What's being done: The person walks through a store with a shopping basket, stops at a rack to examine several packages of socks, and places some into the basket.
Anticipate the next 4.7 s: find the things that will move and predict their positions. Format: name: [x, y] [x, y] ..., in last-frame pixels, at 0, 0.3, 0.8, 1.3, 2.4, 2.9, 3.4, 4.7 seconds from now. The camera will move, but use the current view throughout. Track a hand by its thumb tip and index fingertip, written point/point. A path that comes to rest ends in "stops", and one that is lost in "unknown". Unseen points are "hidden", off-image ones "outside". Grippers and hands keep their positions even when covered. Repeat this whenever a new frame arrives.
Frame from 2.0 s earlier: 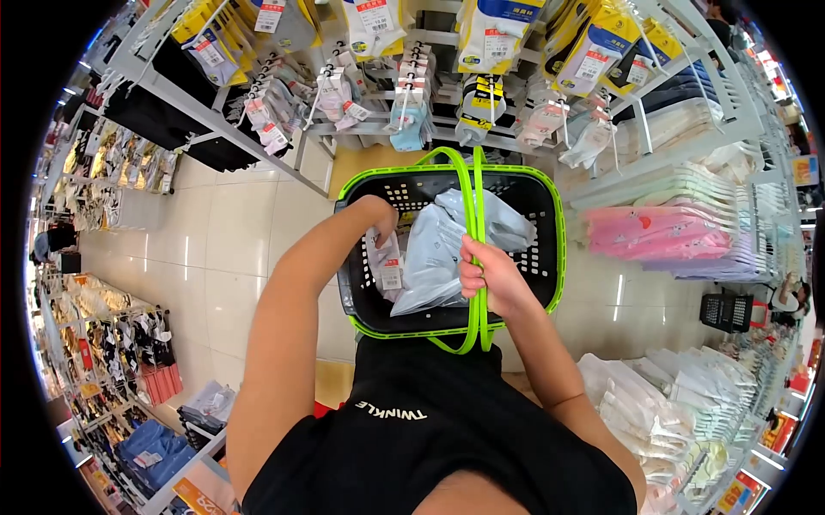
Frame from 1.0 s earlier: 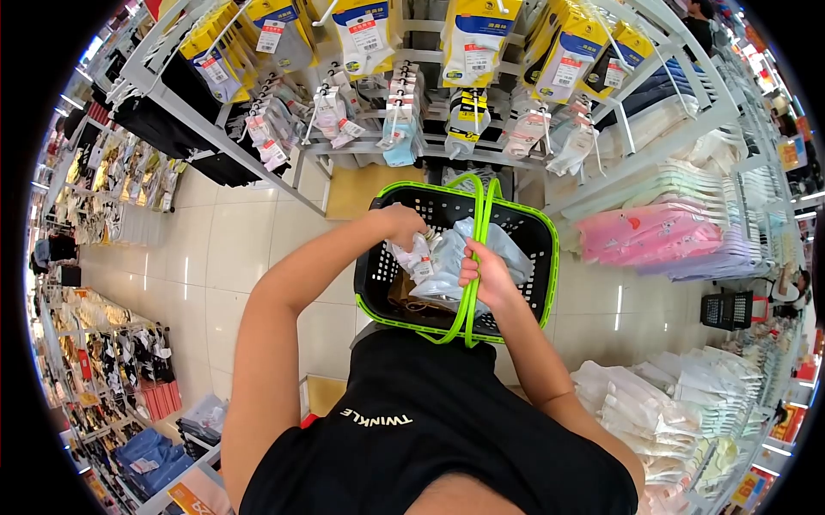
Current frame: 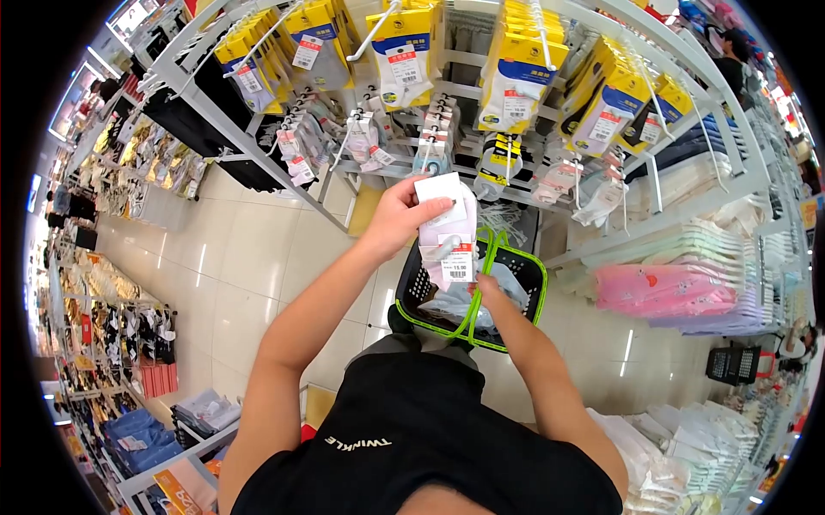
black shopping basket with green handles: [472, 291] [471, 291] [475, 294] [530, 305] stops
white and lilac sock pack: [447, 230] [444, 208] [456, 201] [541, 233] [543, 225] [534, 219] [515, 218] [530, 272]
left hand: [447, 202]/[446, 187] [438, 169]/[436, 161] [448, 151]/[447, 148] [544, 181]/[540, 174] [536, 226]/[517, 181] [526, 220]/[508, 176] [507, 218]/[492, 178] [526, 271]/[512, 246]
right hand: [475, 273]/[471, 277] [467, 282]/[467, 283] [483, 292]/[486, 294] [578, 257]/[558, 241] [566, 248]/[551, 229] [560, 241]/[542, 221] [545, 238]/[528, 221] [547, 285]/[538, 277]

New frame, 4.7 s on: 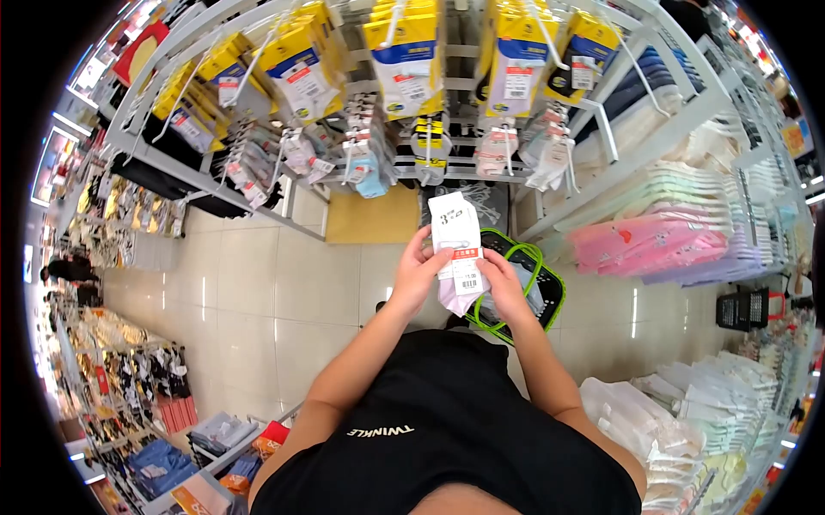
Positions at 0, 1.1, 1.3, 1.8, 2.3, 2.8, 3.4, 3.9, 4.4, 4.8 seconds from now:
white and lilac sock pack: [458, 251] [300, 245] [290, 244] [266, 248] [262, 247] [263, 247] [259, 249] [257, 240] [272, 233] [291, 201]
left hand: [448, 251]/[436, 227] [297, 249]/[297, 230] [286, 248]/[286, 230] [263, 253]/[264, 236] [259, 252]/[262, 236] [260, 252]/[263, 236] [255, 255]/[257, 239] [253, 243]/[256, 228] [267, 235]/[270, 220] [284, 216]/[287, 206]
right hand: [480, 261]/[471, 254] [361, 226]/[356, 226] [354, 213]/[353, 213] [310, 165]/[327, 151] [312, 180]/[318, 176] [311, 186]/[311, 182] [311, 188]/[312, 183] [298, 199]/[297, 200] [283, 216]/[285, 211] [300, 194]/[303, 186]

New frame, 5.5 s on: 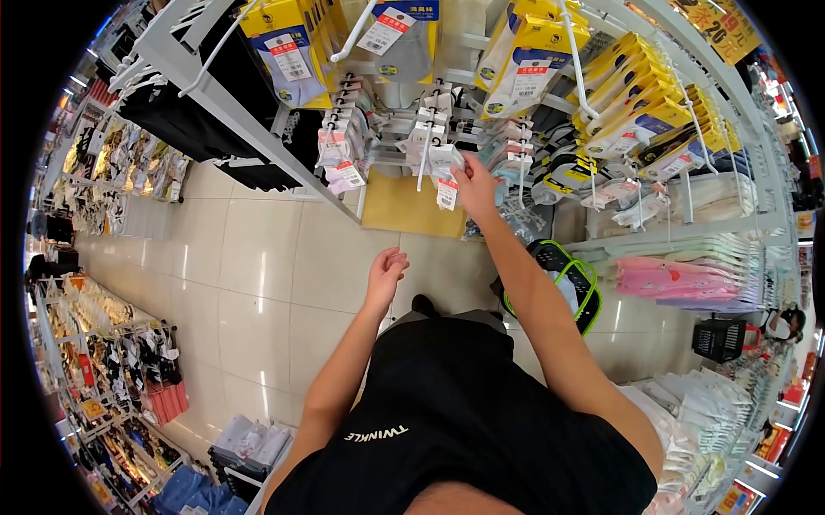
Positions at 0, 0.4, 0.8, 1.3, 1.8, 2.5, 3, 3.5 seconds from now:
white and lilac sock pack: [445, 174] [441, 164] [428, 156] [435, 156] stops
left hand: [401, 260]/[399, 249] [403, 265]/[402, 255] [411, 273]/[410, 263] [454, 271]/[451, 262] [439, 175]/[411, 154] [412, 223]/[397, 217] [475, 306]/[466, 301] [535, 301]/[523, 289]
right hand: [453, 169]/[457, 156] [448, 157]/[453, 143] [438, 163]/[444, 149] [508, 296]/[511, 291] [558, 338]/[556, 336] [562, 314]/[567, 313] [571, 306]/[581, 311] [567, 292]/[561, 292]

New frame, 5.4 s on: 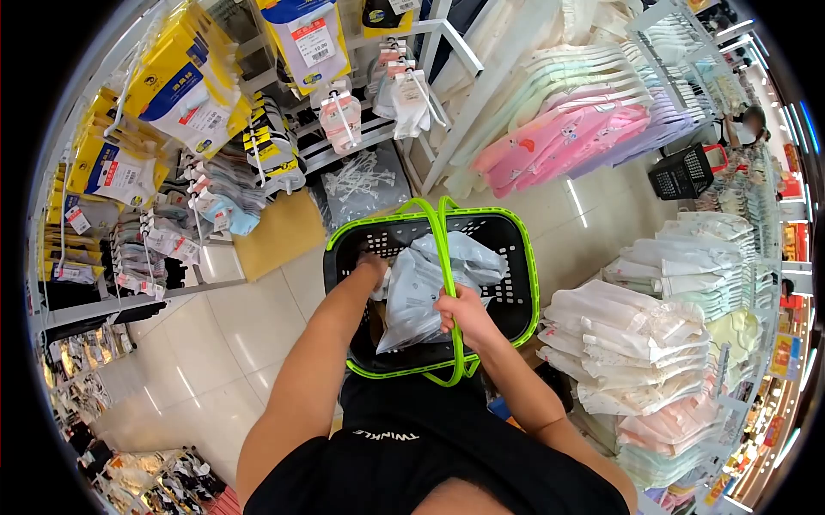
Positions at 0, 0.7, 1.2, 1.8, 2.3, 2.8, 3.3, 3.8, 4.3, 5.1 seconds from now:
black shopping basket with green handles: [432, 291] [426, 274] [424, 260] [441, 266] [440, 278] stops
gray and mint sock pack with pink label: [380, 279] [385, 240] [338, 216] [343, 185] [392, 190] [400, 154] [369, 191] [362, 165] [387, 183] [297, 185]
left hand: [371, 288]/[374, 276] [381, 240]/[383, 214] [332, 213]/[329, 192] [312, 185]/[323, 163] [361, 224]/[355, 176] [374, 272]/[364, 248] [367, 215]/[324, 180] [366, 203]/[332, 183] [374, 245]/[313, 186] [316, 231]/[272, 177]
right hand: [436, 305]/[441, 300] [437, 273]/[440, 273] [427, 261]/[428, 263] [453, 267]/[457, 269] [440, 177]/[411, 163] [427, 128]/[420, 90] [372, 184]/[359, 132] [373, 193]/[374, 123] [409, 150]/[380, 104] [304, 243]/[269, 173]

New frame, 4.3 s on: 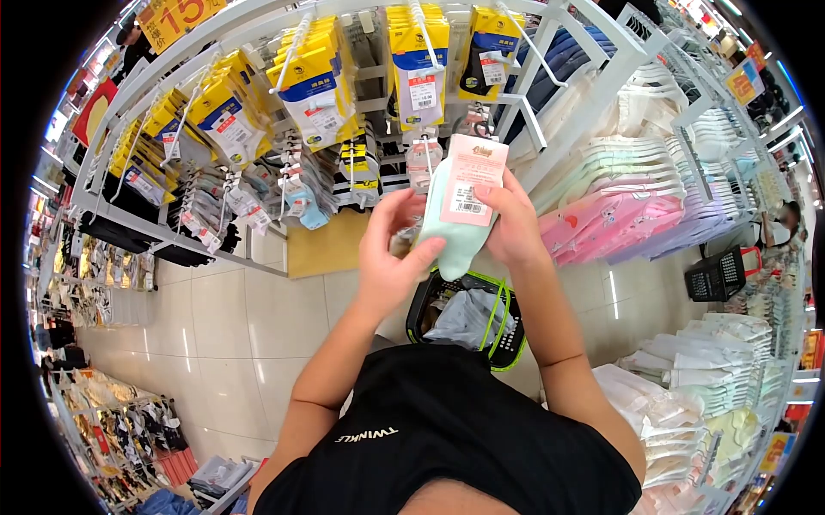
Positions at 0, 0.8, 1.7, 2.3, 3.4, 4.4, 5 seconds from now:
gray and mint sock pack with pink label: [462, 206] [407, 188] [405, 203] [418, 270] [450, 273] [425, 273] [412, 271]
left hand: [442, 242]/[412, 194] [410, 219]/[387, 178] [359, 157]/[379, 143] [393, 256]/[402, 248] [442, 301]/[442, 292] [420, 300]/[420, 292] [406, 302]/[406, 295]
right hand: [481, 189]/[468, 156] [396, 227]/[396, 172] [426, 208]/[409, 186] [425, 266]/[419, 258] [463, 249]/[457, 247] [433, 250]/[428, 247] [418, 251]/[414, 245]

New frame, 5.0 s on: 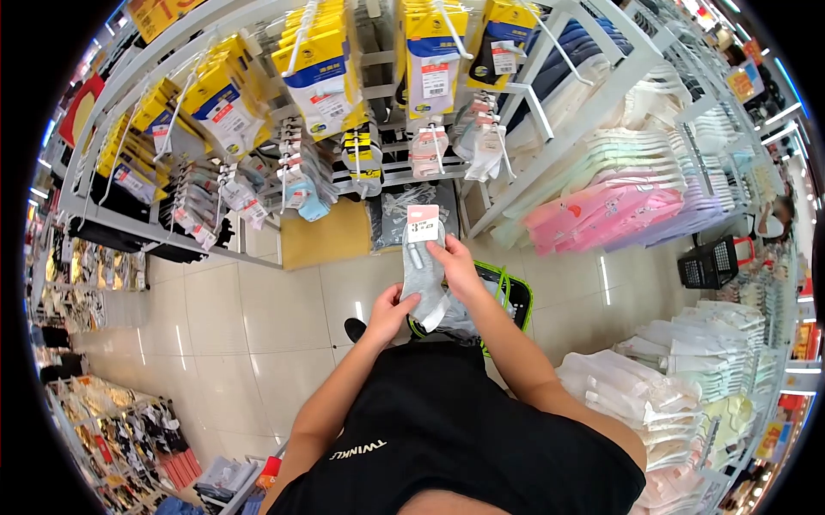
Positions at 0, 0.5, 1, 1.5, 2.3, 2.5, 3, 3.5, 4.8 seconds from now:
gray and mint sock pack with pink label: [424, 264] [442, 268] [435, 264] [431, 266] [427, 265] [430, 267] [432, 268] [423, 261] [372, 266]
white sock pack with pale label: [486, 153] [486, 153] [486, 153] [486, 153] [475, 154] [475, 152] [476, 152] [483, 149] [465, 145]
left hand: [418, 295]/[417, 288] [434, 298]/[433, 290] [435, 269]/[430, 258] [429, 268]/[426, 261] [428, 270]/[424, 262] [430, 272]/[426, 264] [431, 274]/[428, 264] [421, 266]/[418, 259] [371, 269]/[369, 258]

